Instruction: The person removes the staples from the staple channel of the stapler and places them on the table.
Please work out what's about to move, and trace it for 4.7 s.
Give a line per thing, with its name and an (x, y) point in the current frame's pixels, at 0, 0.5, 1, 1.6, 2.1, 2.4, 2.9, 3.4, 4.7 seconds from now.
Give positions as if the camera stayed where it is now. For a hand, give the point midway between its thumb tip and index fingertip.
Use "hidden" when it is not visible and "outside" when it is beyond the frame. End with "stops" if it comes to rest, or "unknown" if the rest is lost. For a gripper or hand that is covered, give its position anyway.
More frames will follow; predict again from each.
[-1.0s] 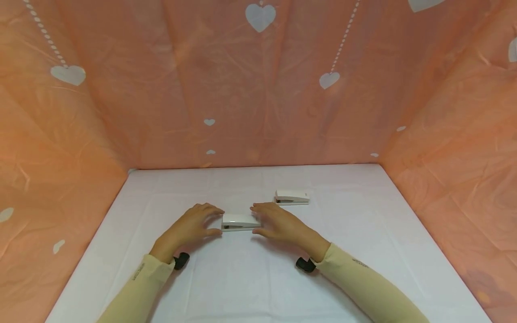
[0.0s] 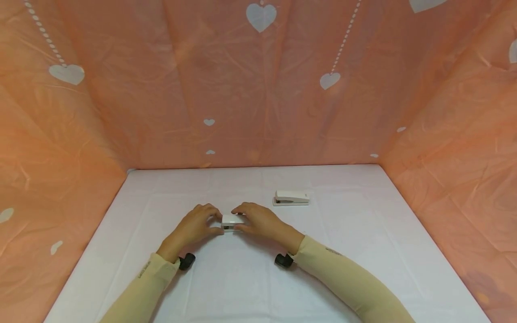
white stapler: (238, 222) (237, 222) (238, 222) (241, 220) (243, 221) (244, 221) (248, 222) (253, 222) (254, 223)
right hand: (230, 222) (230, 224) (229, 223) (235, 216) (243, 213) (247, 214) (259, 212) (271, 214) (259, 217)

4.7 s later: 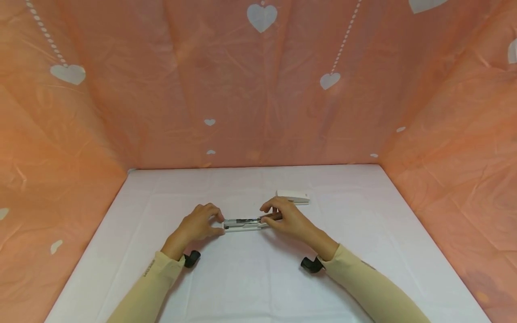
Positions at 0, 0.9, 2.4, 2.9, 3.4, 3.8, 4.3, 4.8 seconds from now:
silver staple strip: (230, 222) (230, 222) (230, 221) (230, 220) (230, 221) (232, 220) (236, 223) (243, 231)
right hand: (259, 217) (238, 226) (232, 223) (230, 221) (230, 220) (234, 220) (238, 224) (243, 232)

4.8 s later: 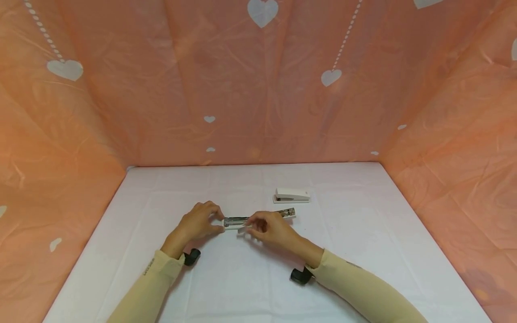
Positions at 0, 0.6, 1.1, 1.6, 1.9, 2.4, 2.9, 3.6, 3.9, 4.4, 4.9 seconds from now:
silver staple strip: (243, 230) (249, 236) (250, 237) stops
left hand: (220, 227) (220, 227) (220, 228) (220, 228) (220, 227) (222, 226) (235, 206) (254, 197) (260, 195) (268, 198) (271, 199)
right hand: (243, 230) (248, 236) (251, 239) (253, 240) (253, 240) (257, 239) (269, 215) (282, 192) (283, 190) (282, 191) (280, 194)

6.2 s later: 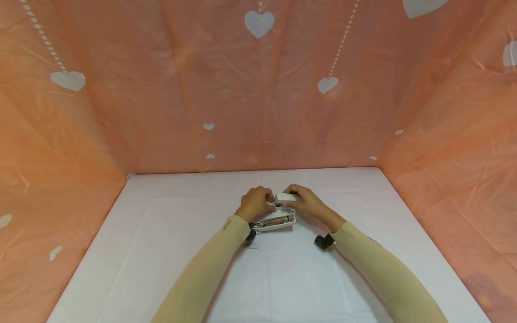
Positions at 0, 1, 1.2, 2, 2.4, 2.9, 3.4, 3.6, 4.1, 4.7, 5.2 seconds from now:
white stapler: (290, 199) (293, 198) (294, 199) (297, 199) (299, 200) (303, 200) stops
right hand: (280, 201) (288, 193) (290, 192) (301, 189) (305, 188) (315, 189) (320, 189) (324, 192) (328, 192) (329, 183) (305, 193)

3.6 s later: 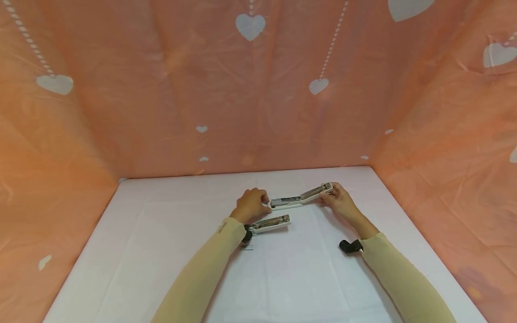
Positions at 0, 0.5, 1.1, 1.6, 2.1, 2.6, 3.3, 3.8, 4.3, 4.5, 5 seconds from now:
right hand: (318, 192) (321, 192) (322, 183) (299, 193) (283, 203) (281, 204) (279, 200) (278, 199) (276, 198) (278, 196) (286, 198)

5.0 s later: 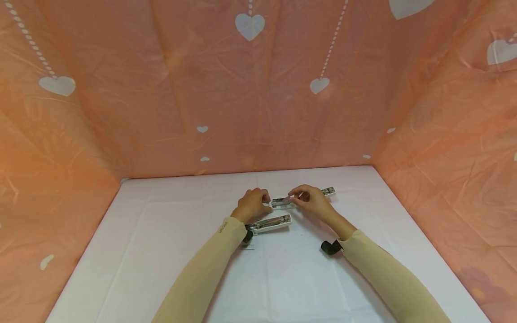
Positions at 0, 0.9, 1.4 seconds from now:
silver staple strip: (286, 199) (296, 210) (297, 212)
right hand: (287, 198) (296, 209) (297, 213)

